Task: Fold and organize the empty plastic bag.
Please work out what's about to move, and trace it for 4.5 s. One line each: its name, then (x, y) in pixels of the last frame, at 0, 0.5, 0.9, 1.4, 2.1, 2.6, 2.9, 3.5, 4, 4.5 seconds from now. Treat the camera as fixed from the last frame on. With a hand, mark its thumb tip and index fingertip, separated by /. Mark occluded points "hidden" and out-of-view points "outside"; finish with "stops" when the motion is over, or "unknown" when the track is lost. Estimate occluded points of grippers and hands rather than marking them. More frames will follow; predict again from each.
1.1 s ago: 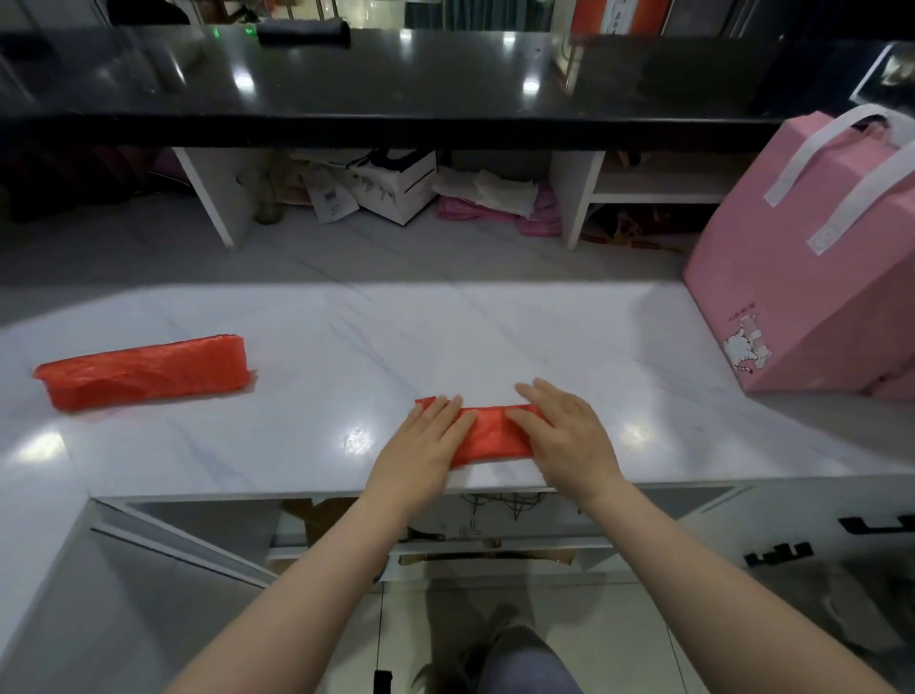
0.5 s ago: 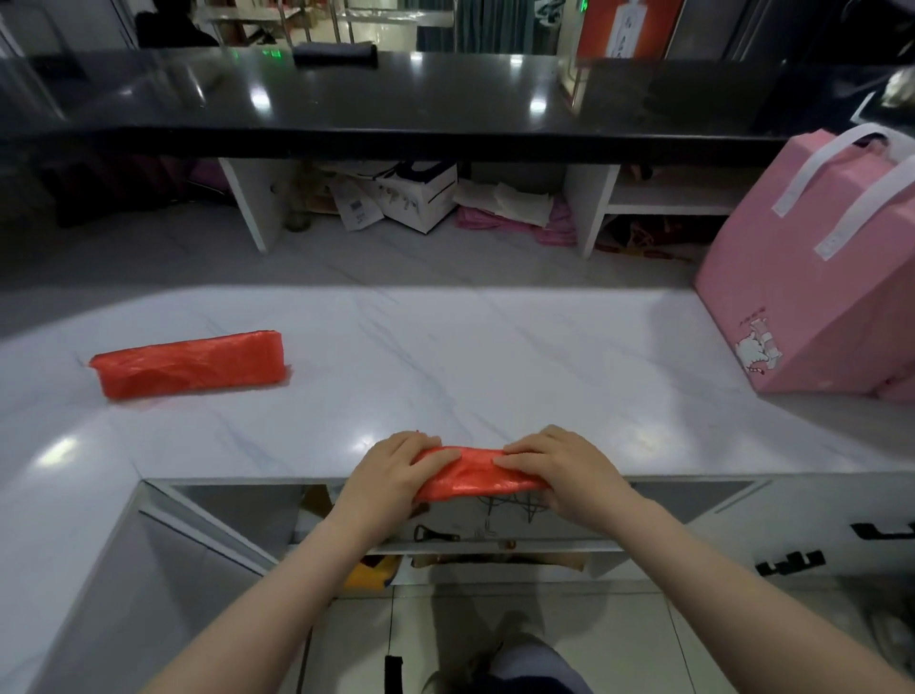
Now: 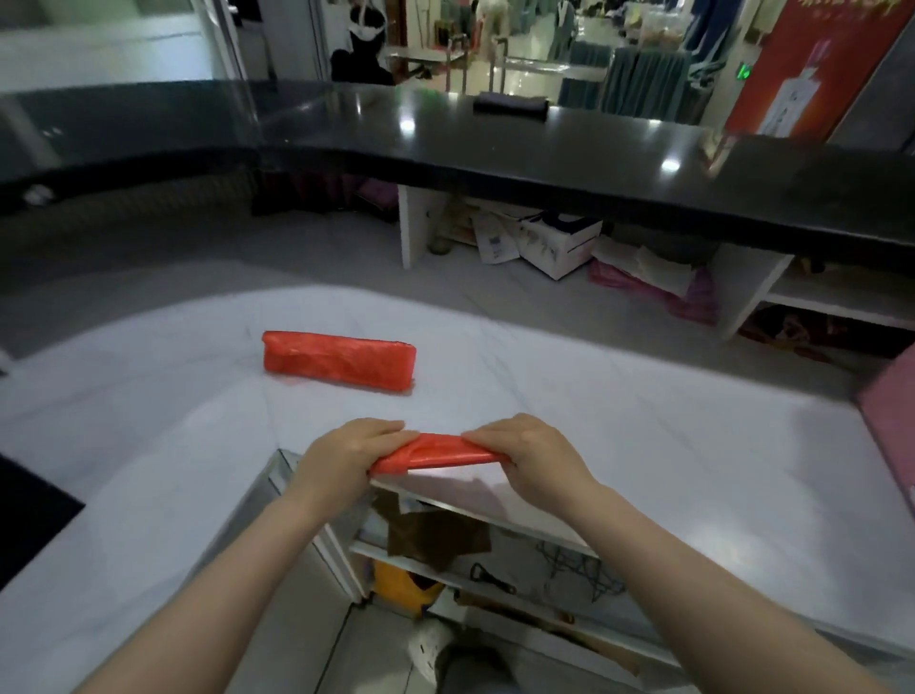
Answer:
folded red plastic bag: (437, 452) (331, 348) (334, 358) (358, 391) (516, 515) outside outside hidden hidden hidden
folded red plastic bag: (340, 361) (340, 361) (340, 361) (348, 394) (506, 542) outside hidden hidden hidden hidden
left hand: (388, 470)/(416, 432) (284, 335)/(306, 329) (292, 372)/(316, 336) (326, 411)/(336, 365) (454, 508)/(479, 491) outside outside unknown
right hand: (491, 441)/(459, 429) (384, 352)/(361, 333) (359, 389)/(355, 337) (403, 410)/(380, 382) (586, 562)/(574, 499) outside unknown

